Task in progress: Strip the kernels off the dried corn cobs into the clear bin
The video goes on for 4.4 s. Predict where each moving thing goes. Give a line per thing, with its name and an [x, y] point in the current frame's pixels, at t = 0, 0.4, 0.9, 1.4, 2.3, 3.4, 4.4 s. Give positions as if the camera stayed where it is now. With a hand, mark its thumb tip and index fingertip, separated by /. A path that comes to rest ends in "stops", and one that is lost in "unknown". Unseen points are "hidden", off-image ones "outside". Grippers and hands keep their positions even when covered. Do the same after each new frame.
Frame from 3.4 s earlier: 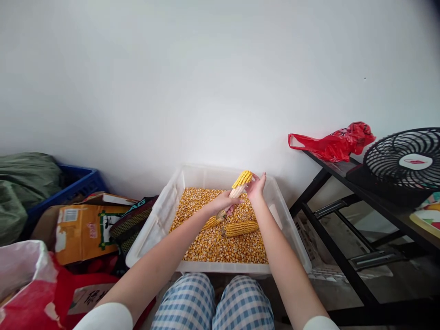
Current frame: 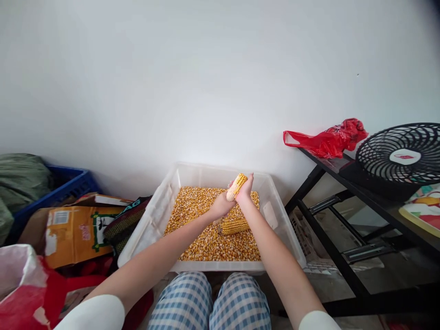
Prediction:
dried corn cob with pale core: [229, 196] [230, 198] [228, 197] [229, 199] [226, 197] [220, 200] [214, 196]
left hand: [236, 203]/[235, 201] [238, 206]/[234, 207] [229, 202]/[229, 200] [234, 209]/[236, 205] [234, 201]/[230, 199] [228, 199]/[225, 201] [222, 201]/[218, 203]
right hand: [250, 174]/[237, 177] [253, 172]/[243, 177] [255, 173]/[243, 177] [252, 172]/[241, 177] [251, 174]/[240, 177] [232, 173]/[229, 174] [237, 170]/[228, 175]

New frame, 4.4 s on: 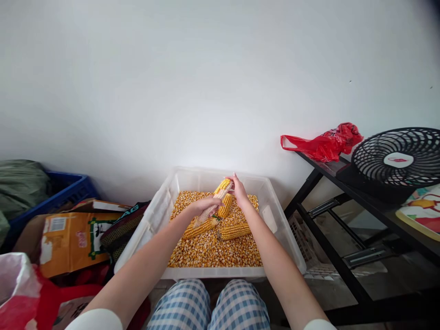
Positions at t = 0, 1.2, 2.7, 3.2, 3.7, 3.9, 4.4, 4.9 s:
dried corn cob with pale core: [214, 201] [225, 199] stops
left hand: [222, 205]/[217, 208] [226, 201]/[223, 197] [235, 202]/[229, 198] [237, 205]/[236, 204] [229, 203]/[227, 199] [236, 203]/[236, 200] [227, 200]/[226, 197] [237, 203]/[236, 201]
right hand: [236, 174]/[227, 179] [254, 180]/[242, 182] [256, 176]/[244, 179] [250, 174]/[241, 181] [254, 179]/[241, 182] [254, 174]/[243, 178] [251, 181]/[240, 181] [252, 175]/[240, 179]

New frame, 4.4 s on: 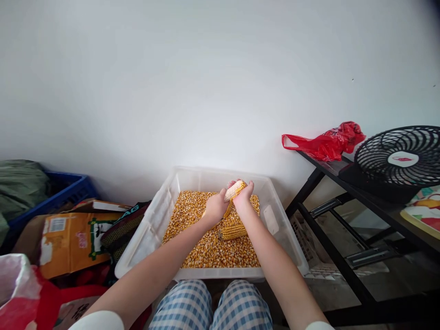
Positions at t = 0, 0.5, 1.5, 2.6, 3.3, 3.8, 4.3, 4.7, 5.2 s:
dried corn cob with pale core: [226, 198] [228, 201] [222, 203] [222, 202] [215, 206] [209, 204] [216, 200] [221, 206] [212, 208]
left hand: [228, 200]/[227, 197] [238, 203]/[237, 201] [227, 201]/[226, 198] [227, 202]/[229, 194] [229, 197]/[228, 197] [226, 202]/[226, 200] [229, 199]/[228, 194] [232, 203]/[231, 195] [227, 199]/[224, 200]
right hand: [252, 181]/[241, 180] [253, 174]/[241, 178] [251, 182]/[243, 185] [250, 178]/[240, 185] [224, 183]/[223, 177] [227, 179]/[223, 184] [248, 182]/[241, 185] [247, 177]/[236, 184] [221, 187]/[222, 183]

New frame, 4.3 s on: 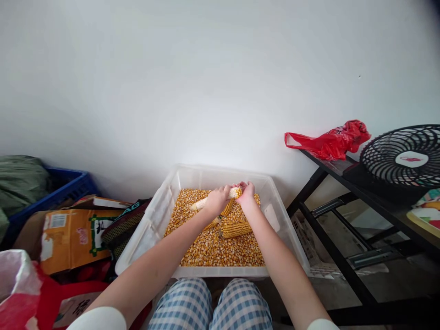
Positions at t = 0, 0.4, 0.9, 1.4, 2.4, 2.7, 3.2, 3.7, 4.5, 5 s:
dried corn cob with pale core: [217, 198] [222, 205] [212, 206] [211, 206] [211, 207] [209, 209] [207, 206] [209, 201] [207, 201] [207, 197]
left hand: [229, 198]/[229, 192] [233, 201]/[232, 194] [227, 198]/[225, 198] [225, 198]/[223, 199] [226, 199]/[224, 201] [225, 202]/[221, 204] [222, 196]/[218, 199] [223, 194]/[219, 196] [217, 203]/[219, 201] [218, 196]/[216, 190]
right hand: [249, 180]/[242, 183] [248, 175]/[237, 183] [222, 185]/[222, 181] [221, 184]/[222, 182] [222, 184]/[220, 183] [228, 180]/[223, 185] [223, 183]/[222, 179] [233, 176]/[228, 177] [222, 190]/[224, 193] [232, 179]/[227, 183]

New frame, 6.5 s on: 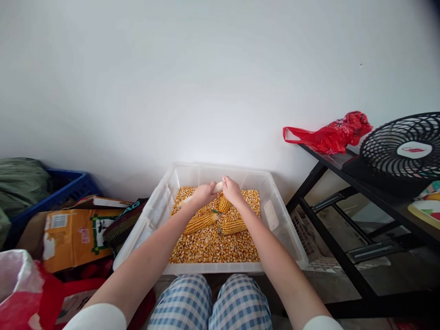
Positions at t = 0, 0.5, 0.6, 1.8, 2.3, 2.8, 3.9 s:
dried corn cob with pale core: [203, 194] [209, 191] [210, 192] [209, 182] hidden hidden hidden
left hand: [215, 194]/[215, 189] [221, 184]/[220, 185] [221, 185]/[220, 188] [218, 177]/[216, 176] unknown
right hand: [223, 180]/[220, 178] [233, 172]/[232, 175] [227, 173]/[229, 177] [228, 179]/[227, 184] [211, 217]/[211, 212] [209, 228]/[210, 216] unknown

